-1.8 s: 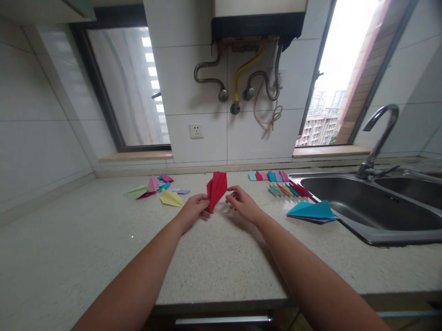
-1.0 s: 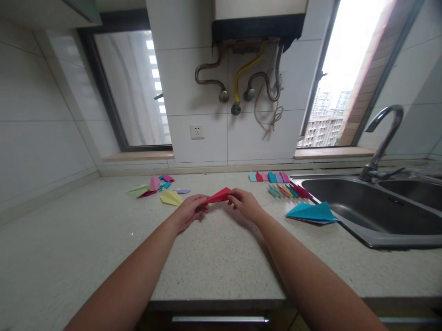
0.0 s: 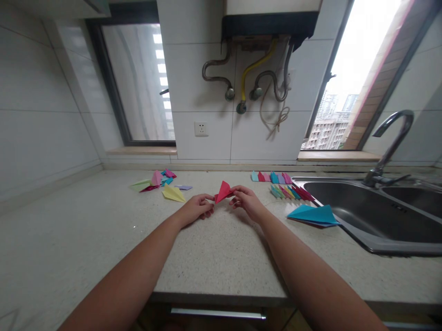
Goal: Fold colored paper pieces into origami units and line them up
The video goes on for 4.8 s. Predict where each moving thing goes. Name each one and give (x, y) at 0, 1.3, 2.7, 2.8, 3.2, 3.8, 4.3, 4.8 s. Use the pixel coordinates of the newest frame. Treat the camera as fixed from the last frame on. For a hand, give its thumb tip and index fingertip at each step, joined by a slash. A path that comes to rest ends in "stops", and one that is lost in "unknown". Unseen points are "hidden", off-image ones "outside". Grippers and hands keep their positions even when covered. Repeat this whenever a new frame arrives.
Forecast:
red paper airplane: (223, 191) (226, 191) (218, 193) (218, 193) (218, 192) (219, 199) (260, 182) (325, 198)
left hand: (215, 205)/(216, 201) (216, 205)/(218, 204) (210, 198)/(211, 196) (209, 197)/(211, 195) (208, 195)/(210, 193) (207, 195)/(209, 196) (209, 202)/(209, 203) (210, 204)/(210, 206)
right hand: (234, 192)/(231, 192) (236, 190)/(233, 190) (232, 196)/(232, 190) (233, 194)/(235, 187) (232, 195)/(232, 184) (233, 192)/(231, 192) (279, 175)/(274, 177) (349, 197)/(345, 197)

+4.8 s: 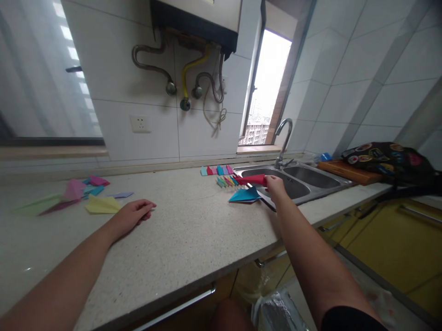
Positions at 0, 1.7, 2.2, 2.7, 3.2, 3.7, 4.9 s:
red paper airplane: (252, 180) (245, 193) stops
small lavender folded paper: (123, 195) (123, 195) (123, 195) (123, 195) (123, 195) (125, 192) (158, 198)
left hand: (155, 206)/(156, 208) (155, 207)/(156, 208) (154, 206)/(156, 208) (153, 204)/(156, 206) (129, 203)/(132, 201) (117, 196)/(125, 187) (154, 205)/(159, 196)
right hand: (264, 176)/(262, 177) (257, 184)/(253, 184) (215, 185)/(211, 186) (171, 202)/(168, 199) (174, 202)/(171, 201) (172, 202)/(170, 201) (170, 196)/(171, 202)

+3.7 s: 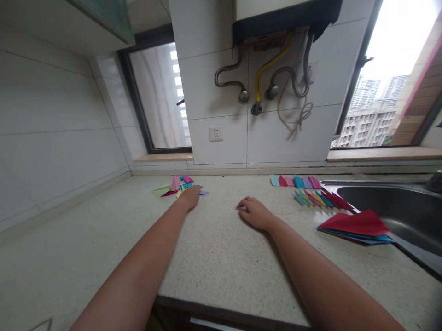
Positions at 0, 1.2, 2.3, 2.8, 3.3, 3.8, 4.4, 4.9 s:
small lavender folded paper: (203, 192) (229, 205) (229, 206) (228, 206) (229, 206) (231, 208) (235, 207) (234, 205)
left hand: (198, 195)/(203, 188) (225, 211)/(230, 203) (227, 211)/(227, 197) (230, 210)/(230, 206) (230, 211)/(231, 205) (229, 212)/(231, 203) (231, 215)/(231, 203) (227, 207)/(229, 206)
right hand: (241, 211)/(238, 209) (240, 205)/(241, 211) (239, 206)/(241, 209) (240, 207)/(241, 208) (239, 207)/(239, 200) (240, 206)/(237, 204) stops

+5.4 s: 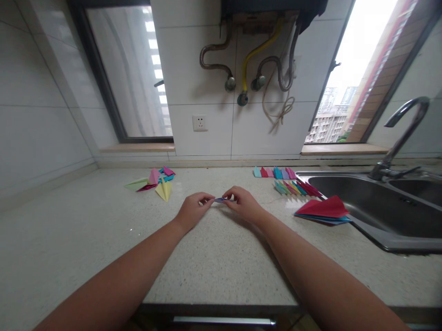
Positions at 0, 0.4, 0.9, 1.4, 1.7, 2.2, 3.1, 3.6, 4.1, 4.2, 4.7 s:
small lavender folded paper: (221, 200) (220, 200) (219, 199) (216, 205) (216, 204) (218, 199) (215, 195) stops
left hand: (213, 201)/(215, 199) (214, 201)/(215, 197) (217, 201)/(217, 200) (212, 207)/(214, 209) (212, 207)/(215, 209) (216, 202)/(219, 197) (209, 196)/(212, 191) stops

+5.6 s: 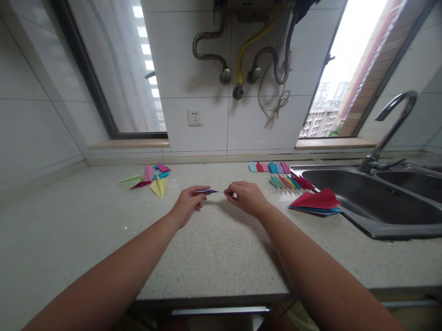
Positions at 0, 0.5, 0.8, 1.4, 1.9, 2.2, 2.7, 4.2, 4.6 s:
small lavender folded paper: (209, 191) (244, 172) (266, 177) (271, 183) stops
left hand: (208, 195)/(210, 187) (213, 200)/(214, 192) (216, 204)/(218, 201) (216, 205)/(218, 206) (215, 205)/(218, 206) (215, 205)/(218, 206) (215, 205)/(218, 206) (212, 200)/(215, 203) (181, 177)/(184, 175)
right hand: (228, 195)/(228, 196) (255, 180)/(257, 183) (274, 183)/(277, 186) (276, 185)/(281, 187) (276, 186)/(281, 186) (275, 186)/(282, 186) (271, 179)/(277, 180) (215, 206)/(211, 205) (215, 206)/(210, 204)

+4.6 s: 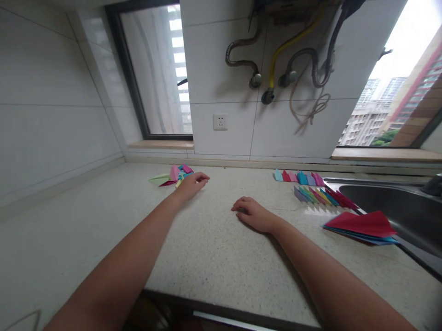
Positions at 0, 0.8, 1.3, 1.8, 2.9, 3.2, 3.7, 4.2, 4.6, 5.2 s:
yellow paper airplane: (179, 183) (185, 186) (207, 180) (238, 188) (238, 195) (238, 193) (239, 189) (240, 186) (239, 186) (243, 182)
left hand: (206, 181)/(208, 180) (186, 186)/(186, 182) (204, 189)/(206, 186) (237, 200)/(239, 196) (236, 203)/(238, 199) (235, 201)/(237, 196) (232, 197)/(233, 193) (229, 193)/(229, 191) (228, 194)/(228, 191) (235, 200)/(230, 200)
right hand: (239, 215)/(233, 212) (238, 214)/(233, 212) (239, 213)/(234, 212) (240, 201)/(235, 202) (237, 206)/(233, 201) (240, 203)/(236, 200) (243, 199)/(241, 197) (248, 194)/(246, 194) (248, 195)/(246, 194) (247, 195)/(248, 198)

